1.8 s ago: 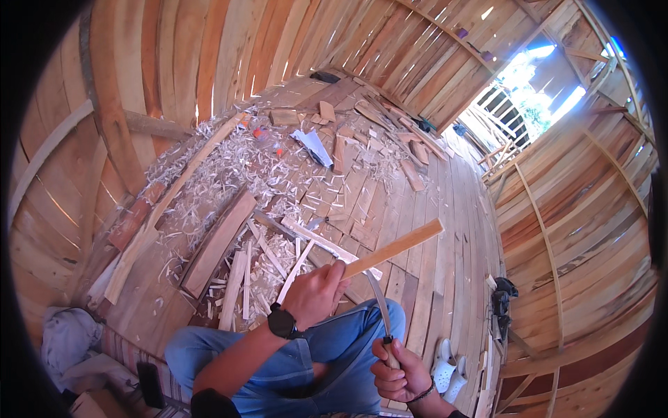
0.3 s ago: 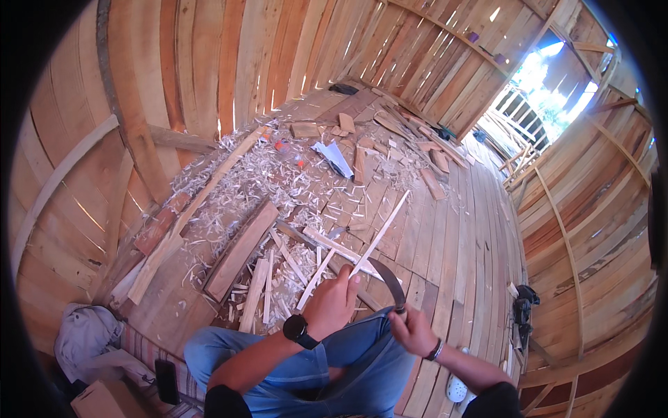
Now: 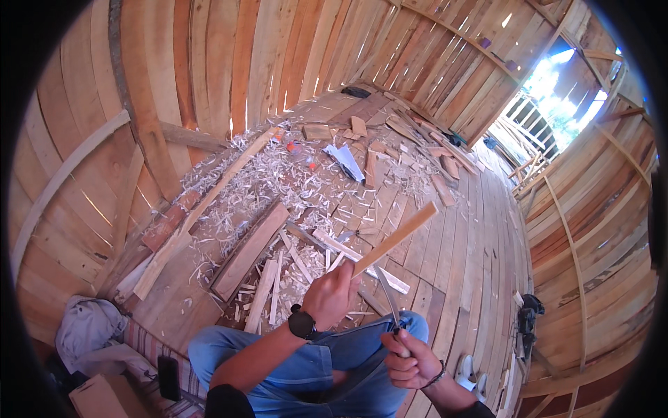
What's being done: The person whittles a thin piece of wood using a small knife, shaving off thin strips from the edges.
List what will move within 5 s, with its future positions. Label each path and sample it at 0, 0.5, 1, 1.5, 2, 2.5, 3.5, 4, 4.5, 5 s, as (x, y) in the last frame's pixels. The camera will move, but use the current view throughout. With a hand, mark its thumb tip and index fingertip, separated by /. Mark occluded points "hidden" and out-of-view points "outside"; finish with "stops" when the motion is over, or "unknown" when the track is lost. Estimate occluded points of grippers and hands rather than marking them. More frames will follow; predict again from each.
thin flat wooden strip: (389, 242) (399, 257) (393, 264) (381, 234) (400, 244) (392, 247) (387, 239) (375, 233) (372, 223) (373, 221)
curved knife with wooden handle: (395, 313) (415, 309) (427, 292) (398, 297) (417, 306) (433, 290) (413, 292) (409, 283) (407, 285) (427, 290)
left hand: (358, 278)/(351, 267) (375, 291)/(368, 288) (375, 291)/(369, 302) (360, 276)/(354, 271) (372, 288)/(365, 282) (373, 287)/(370, 289) (368, 282)/(362, 278) (365, 275)/(363, 274) (357, 269)/(367, 283) (352, 264)/(367, 287)
right hand: (402, 328)/(402, 351) (411, 332)/(409, 342) (452, 291)/(460, 286) (400, 319)/(403, 339) (416, 332)/(415, 348) (449, 293)/(457, 287) (406, 321)/(412, 327) (412, 307)/(423, 300) (407, 318)/(418, 304) (436, 315)/(448, 303)

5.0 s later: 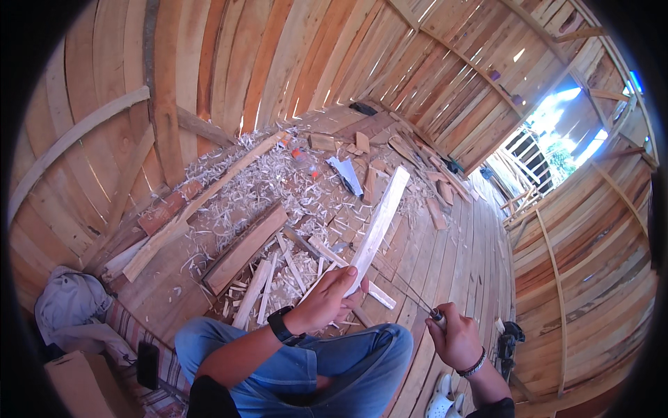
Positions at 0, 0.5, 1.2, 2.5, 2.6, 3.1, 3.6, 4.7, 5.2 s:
thin flat wooden strip: (377, 230) (355, 222) (304, 234) (305, 235) (304, 236) (304, 236) (306, 234) (310, 237) (317, 239)
curved knife with wooden handle: (420, 300) (429, 259) (342, 246) (318, 253) (304, 262) (301, 265) (306, 261) (308, 256) (319, 255)
left hand: (353, 268)/(364, 291) (335, 253)/(329, 253) (292, 257)/(296, 260) (295, 266)/(300, 270) (294, 266)/(299, 269) (294, 266)/(298, 268) (298, 265)/(301, 267) (302, 267)/(305, 269) (306, 270)/(310, 272)
right hand: (426, 324)/(438, 313) (411, 282)/(414, 287) (338, 265)/(350, 263) (319, 273)/(326, 271) (314, 278)/(322, 275) (311, 280)/(319, 278) (315, 275)/(323, 274) (317, 271)/(325, 272) (328, 269)/(334, 266)

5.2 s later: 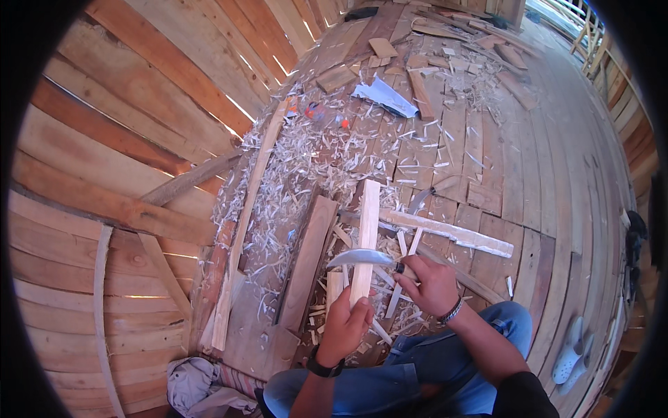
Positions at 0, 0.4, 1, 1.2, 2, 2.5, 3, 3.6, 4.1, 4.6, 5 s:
thin flat wooden strip: (366, 241) (361, 243) (356, 243) (362, 244) (367, 252) (371, 255) (375, 251) (372, 253) (370, 255) (371, 254) (384, 252)
curved knife with wooden handle: (380, 258) (395, 241) (380, 261) (399, 234) (389, 244) (389, 244) (410, 212) (388, 241) (381, 257) (392, 233) (421, 213)
left hand: (365, 298)/(373, 292) (361, 298)/(370, 292) (354, 294)/(366, 293) (358, 297)/(371, 297) (360, 300)/(373, 301) (361, 300)/(374, 303) (364, 299)/(376, 301) (363, 300)/(375, 302) (364, 300)/(374, 302) (363, 300)/(373, 302) (371, 305)/(381, 307)
right hand: (399, 275)/(408, 263) (407, 264)/(418, 254) (395, 282)/(404, 268) (406, 265)/(415, 253) (401, 263)/(409, 250) (404, 260)/(413, 247) (417, 240)/(428, 231) (402, 258)/(416, 248) (397, 269)/(410, 260) (412, 240)/(428, 239) (426, 226)/(439, 232)

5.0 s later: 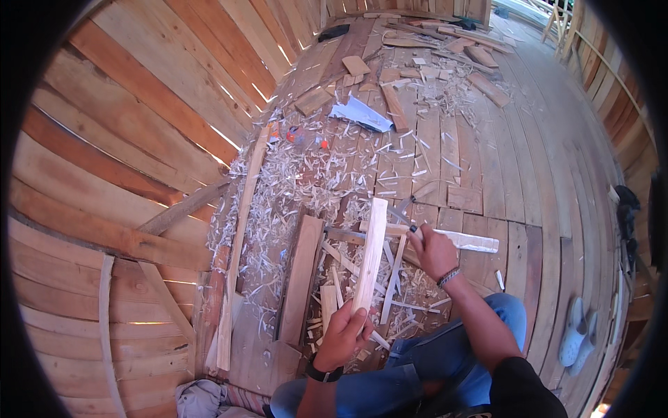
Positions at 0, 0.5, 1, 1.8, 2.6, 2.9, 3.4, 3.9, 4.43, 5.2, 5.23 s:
thin flat wooden strip: (371, 259) (382, 263) (399, 270) (333, 250) (328, 247) (322, 245) (344, 246) (329, 254) (325, 293) (395, 297) (399, 297)
curved knife with wooden handle: (405, 220) (443, 186) (450, 187) (392, 260) (382, 268) (377, 279) (389, 274) (397, 298) (442, 363) (456, 376) (459, 376)
left hand: (362, 309)/(373, 311) (368, 313)/(378, 316) (380, 318)/(389, 319) (332, 298)/(352, 291) (335, 296)/(344, 292) (337, 295)/(334, 287) (350, 289)/(348, 285) (345, 315)/(355, 304) (337, 372)/(362, 351) (380, 357)/(372, 344) (381, 356)/(372, 343)
right hand: (410, 232)/(424, 237) (430, 216)/(423, 220) (432, 214)/(430, 220) (416, 275)/(423, 260) (402, 279)/(409, 266) (386, 303)/(394, 294) (399, 299)/(407, 290) (429, 315)/(440, 297) (480, 376)/(493, 368) outside/(460, 413) outside/(462, 413)

